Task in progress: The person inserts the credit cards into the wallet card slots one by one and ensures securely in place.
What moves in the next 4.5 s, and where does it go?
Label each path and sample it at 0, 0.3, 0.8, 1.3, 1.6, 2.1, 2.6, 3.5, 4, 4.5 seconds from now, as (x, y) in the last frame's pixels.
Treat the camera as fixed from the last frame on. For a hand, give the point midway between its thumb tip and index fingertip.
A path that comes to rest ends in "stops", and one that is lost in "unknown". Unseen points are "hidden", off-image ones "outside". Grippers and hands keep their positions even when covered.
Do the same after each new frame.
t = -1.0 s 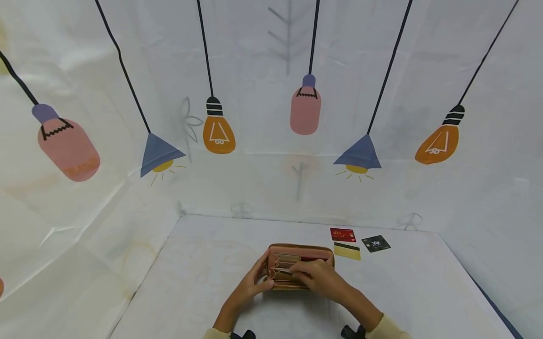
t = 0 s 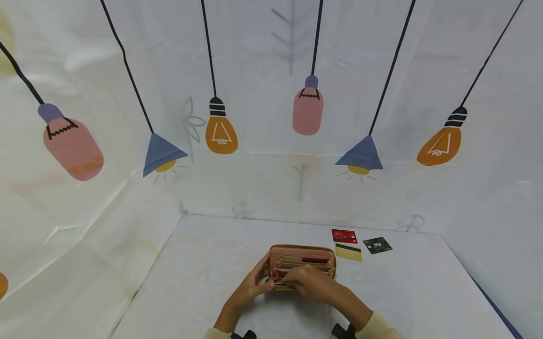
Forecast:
right hand: (284, 290) (286, 290) (287, 290) (286, 290) (286, 290) (288, 290) (296, 281) (346, 251) (360, 251) (361, 254)

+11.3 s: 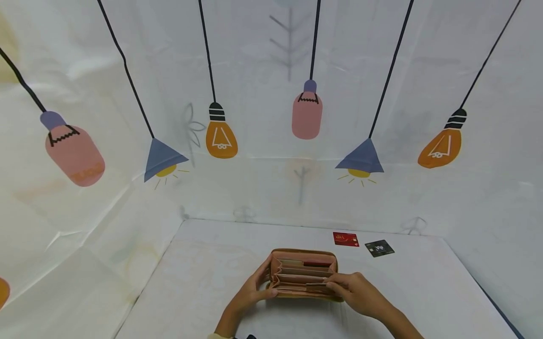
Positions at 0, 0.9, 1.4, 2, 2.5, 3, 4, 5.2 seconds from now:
right hand: (327, 290) (322, 289) (321, 294) (321, 296) (323, 299) (322, 297) (324, 272) (324, 271)

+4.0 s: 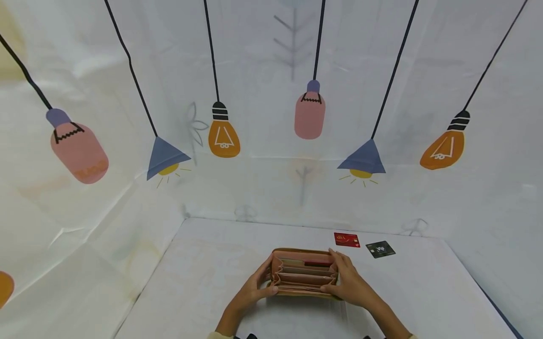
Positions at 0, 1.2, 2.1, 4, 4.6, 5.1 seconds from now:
black credit card: (380, 250) (380, 250) (380, 250) hidden (391, 266) (389, 267)
right hand: (325, 272) (325, 271) (372, 253) unknown

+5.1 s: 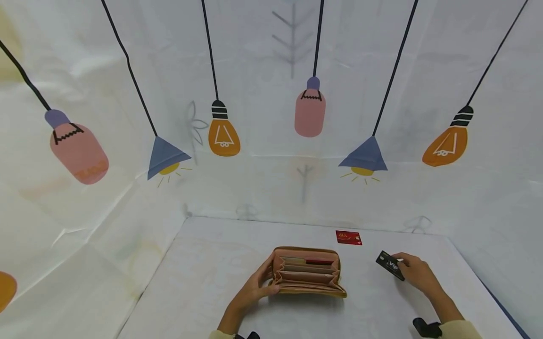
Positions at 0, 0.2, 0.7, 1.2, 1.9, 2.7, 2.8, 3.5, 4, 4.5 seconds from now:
black credit card: (391, 266) (390, 266) (391, 266) (391, 266) (390, 267) (380, 262) (376, 261) (346, 263) (319, 271) (304, 279)
right hand: (402, 263) (401, 263) (400, 263) (399, 265) (400, 264) (389, 261) (385, 261) (353, 264) (329, 279) (312, 288)

